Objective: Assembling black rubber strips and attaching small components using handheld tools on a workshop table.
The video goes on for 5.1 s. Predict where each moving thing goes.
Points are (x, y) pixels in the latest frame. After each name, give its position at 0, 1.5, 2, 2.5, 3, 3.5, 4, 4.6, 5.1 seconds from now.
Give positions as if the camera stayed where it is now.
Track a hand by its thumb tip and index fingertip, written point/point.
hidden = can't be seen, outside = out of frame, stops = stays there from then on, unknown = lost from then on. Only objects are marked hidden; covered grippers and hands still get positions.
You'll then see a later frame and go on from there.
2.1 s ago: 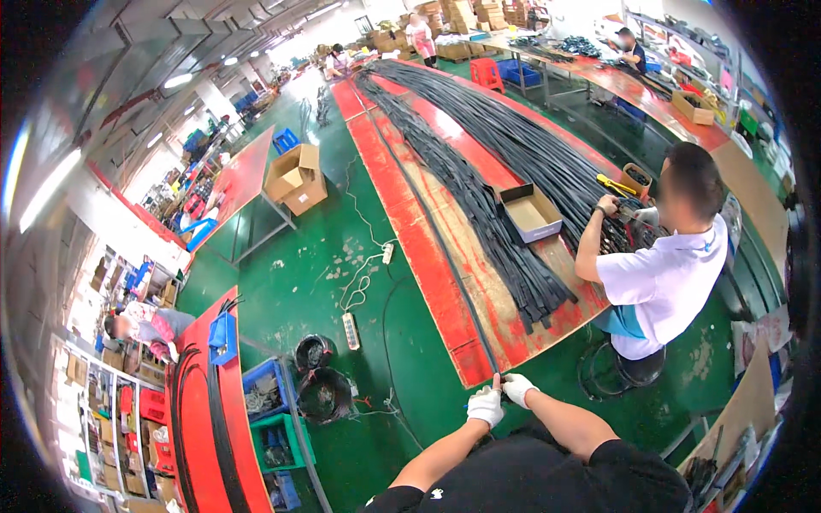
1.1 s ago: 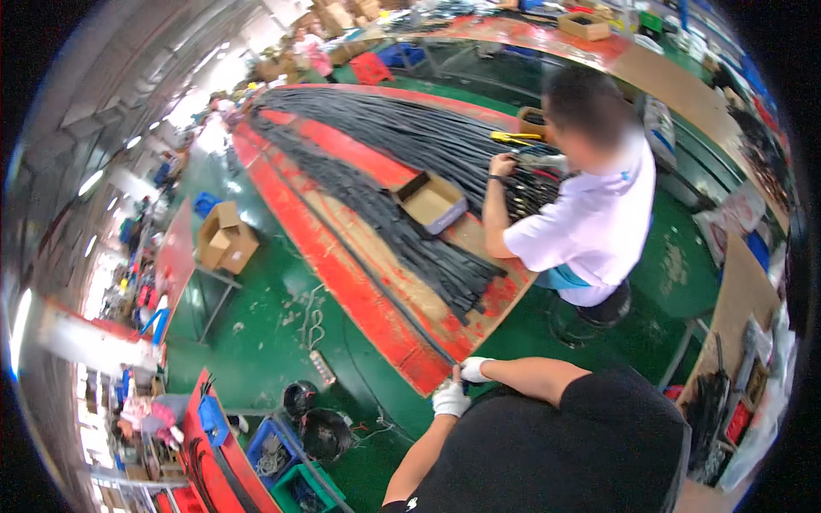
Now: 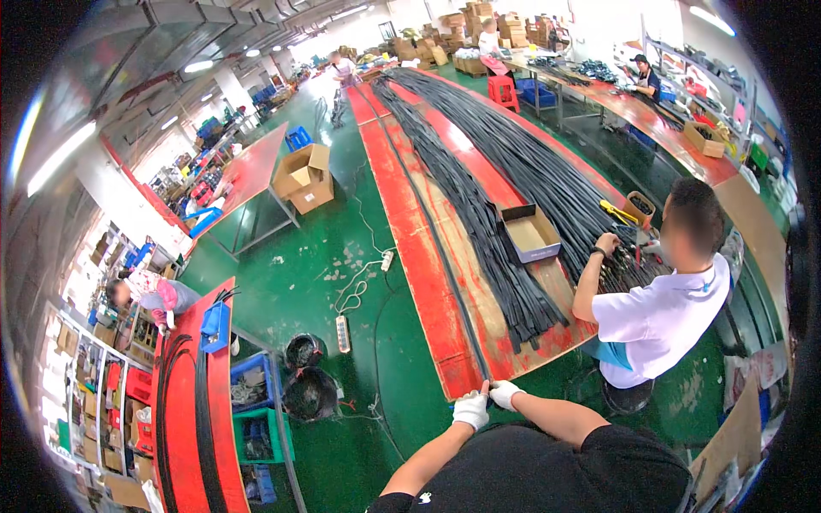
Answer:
left hand: (482, 409)/(485, 382) (481, 408)/(485, 381) (482, 407)/(486, 381) (482, 410)/(485, 381) (483, 409)/(485, 384) (479, 409)/(483, 382) (483, 409)/(487, 382) (486, 399)/(483, 372) (491, 396)/(481, 373)

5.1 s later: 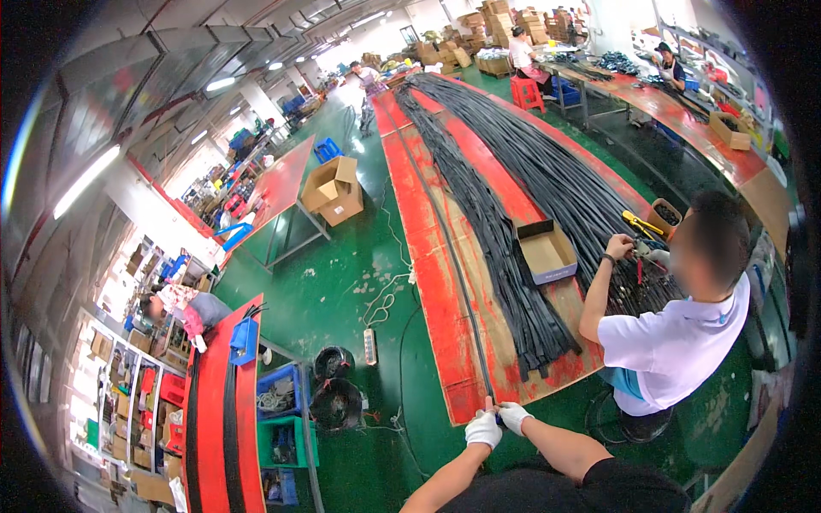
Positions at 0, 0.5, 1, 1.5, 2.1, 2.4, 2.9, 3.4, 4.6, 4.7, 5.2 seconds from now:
thin grey pull cord: hidden hidden hidden hidden hidden hidden hidden hidden (493, 433) (497, 479) (504, 490)
left hand: (496, 422)/(487, 399) (491, 417)/(485, 395) (489, 416)/(482, 395) (490, 408)/(482, 388) (497, 415)/(492, 393) (492, 416)/(488, 389) (480, 409)/(478, 387) (481, 415)/(479, 393) stops
right hand: (493, 407)/(490, 411) (488, 403)/(484, 406) (486, 403)/(485, 405) (487, 396)/(485, 399) (500, 419)/(502, 422) (499, 427)/(500, 429) (485, 422)/(488, 425) (496, 447)/(487, 452) (495, 432)/(489, 436) (492, 434)/(486, 438) (498, 444)/(493, 449)

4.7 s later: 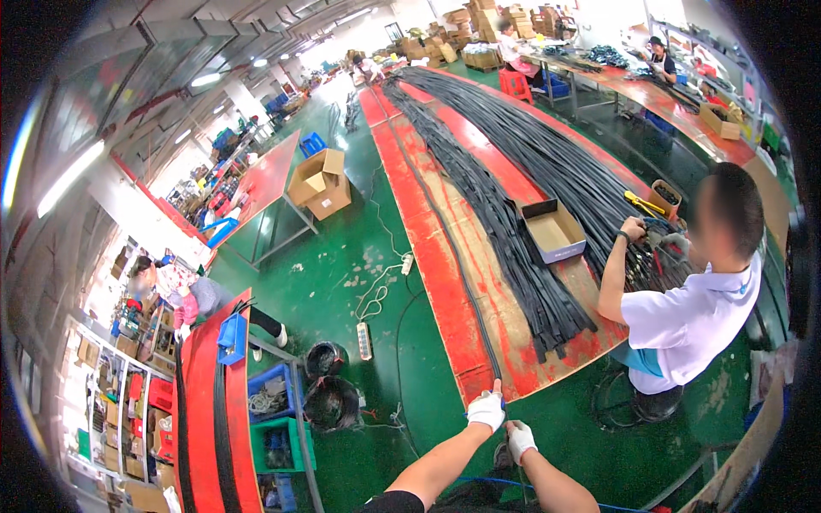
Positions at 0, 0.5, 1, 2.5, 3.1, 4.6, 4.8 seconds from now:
blue air blow gun: (503, 403) (507, 396) (506, 400) (507, 401) (507, 392) (495, 372) (498, 380)
thin grey pull cord: (517, 469) (526, 480) (535, 491) (526, 468) (532, 471) (516, 443) (522, 441)
left hand: (497, 406)/(496, 379) (501, 401)/(499, 374) (500, 402)/(499, 378) (506, 404)/(500, 379) (507, 396)/(498, 370) (490, 376)/(485, 353) (496, 383)/(488, 358)
right hand: (508, 422)/(502, 426) (517, 432)/(511, 437) (515, 432)/(509, 438) (513, 411)/(511, 412) (512, 396)/(510, 399) (535, 506)/(530, 510) (544, 489)/(537, 497)

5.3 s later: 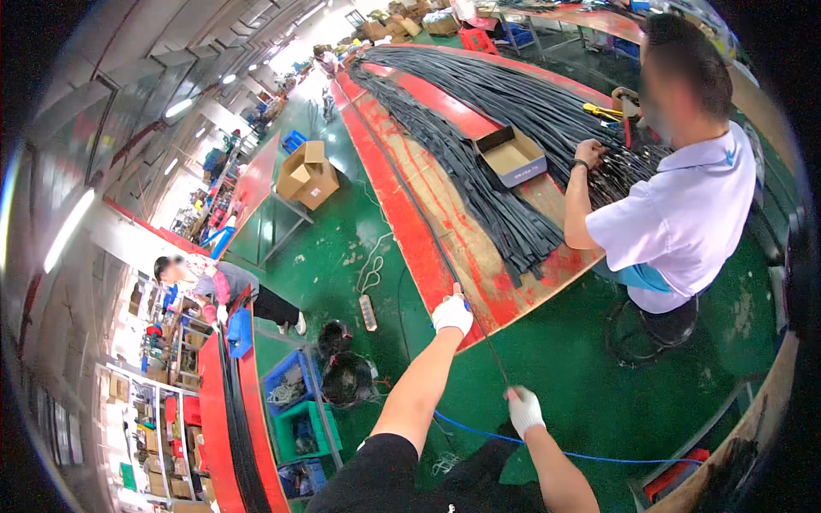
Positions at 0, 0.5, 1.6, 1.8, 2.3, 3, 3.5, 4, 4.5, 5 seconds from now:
long black rubber sleeve: (408, 195) (408, 206) (420, 206) (420, 215) (413, 222) (422, 220) (425, 214) (425, 225) (431, 228) (424, 234)
blue air blow gun: (467, 305) (486, 322) (476, 310) (477, 315) (481, 333) (485, 327) (487, 325) (487, 333) (484, 330) (480, 341)
thin grey pull cord: (493, 350) (515, 388) (496, 346) (517, 392) (507, 385) (541, 427) (505, 359) (536, 426) (507, 373) (518, 408)
left hand: (465, 311)/(455, 287) (482, 320)/(476, 297) (471, 312)/(463, 291) (468, 316)/(461, 294) (476, 337)/(466, 315) (481, 330)/(471, 306) (479, 327)/(471, 306) (479, 335)/(474, 311) (476, 333)/(471, 309) (472, 342)/(466, 319)
right hand: (512, 392)/(507, 399) (541, 418)/(537, 426) (515, 372)/(515, 384) (549, 458)/(548, 462) (533, 424)/(529, 434) outside (518, 379)/(517, 391) outside (526, 409)/(525, 416) (550, 475)/(546, 481)

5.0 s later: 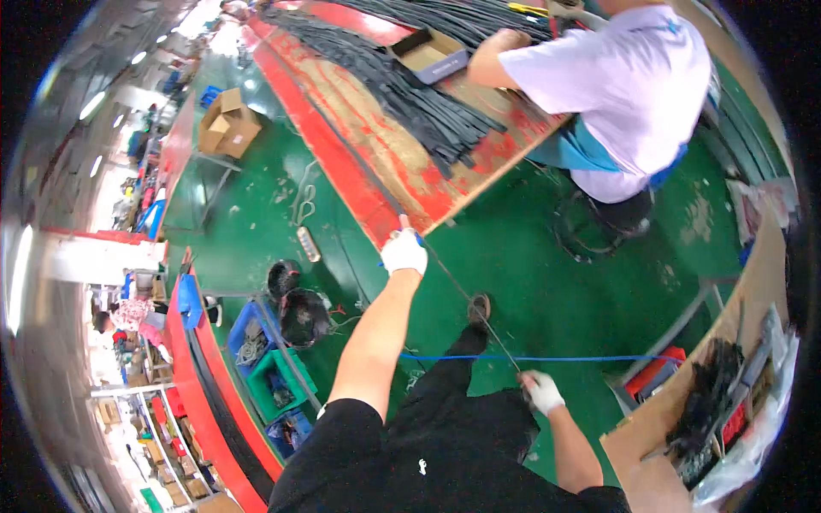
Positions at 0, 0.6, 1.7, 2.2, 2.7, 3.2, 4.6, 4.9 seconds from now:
long black rubber sleeve: (340, 135) (345, 132) (353, 140) (359, 134) (360, 152) (358, 152) (376, 174) (379, 178)
blue air blow gun: (419, 239) (421, 237) (425, 248) (417, 247) (424, 259) (423, 261) (429, 267) (437, 273)
thin grey pull cord: (475, 308) (471, 301) (478, 317) (459, 266) (480, 322) (429, 251) (451, 281) (462, 296)
wire cable with metal terminals: hidden hidden hidden hidden hidden hidden (434, 258) (448, 273)
left hand: (410, 241)/(401, 218) (412, 239)/(403, 216) (423, 252)/(403, 225) (420, 260)/(400, 222) (424, 271)/(409, 235) (424, 271)/(407, 234) (427, 279)/(418, 239) (433, 285)/(427, 243)
right hand: (524, 378)/(521, 385) (516, 368)/(515, 375) (528, 386)/(527, 394) (493, 304)/(491, 312) (517, 366)/(518, 375) (434, 260)/(436, 262) (466, 291)/(465, 293) (479, 325)/(480, 320)

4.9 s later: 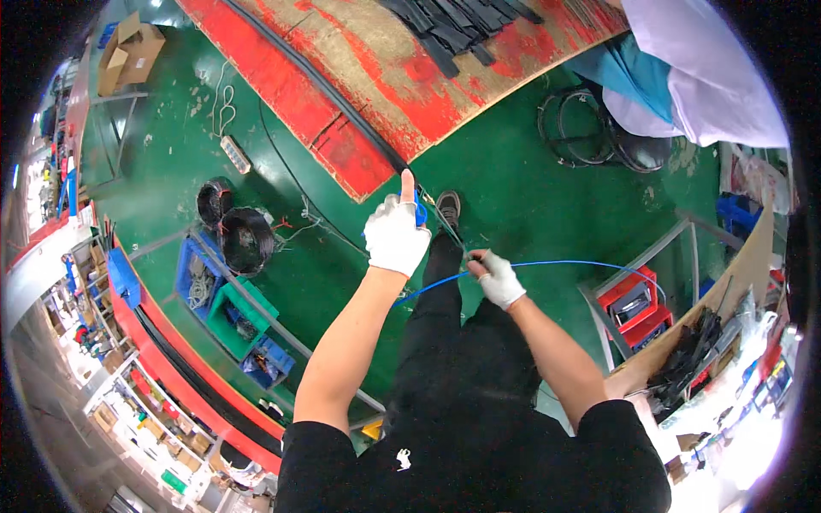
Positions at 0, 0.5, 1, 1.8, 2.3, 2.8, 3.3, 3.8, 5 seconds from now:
long black rubber sleeve: (321, 82) (325, 90) (332, 93) (328, 86) (337, 98) stops
thin grey pull cord: (446, 226) (448, 235) (486, 305) (456, 235) (458, 238) (460, 241) stops
right hand: (471, 264)/(470, 255) (449, 285)/(458, 270) (434, 291)/(424, 283) (454, 202)/(449, 202) (419, 201)/(428, 181) (418, 204)/(424, 190) (428, 208)/(428, 196) (425, 213)/(425, 184) (419, 191)/(411, 200)

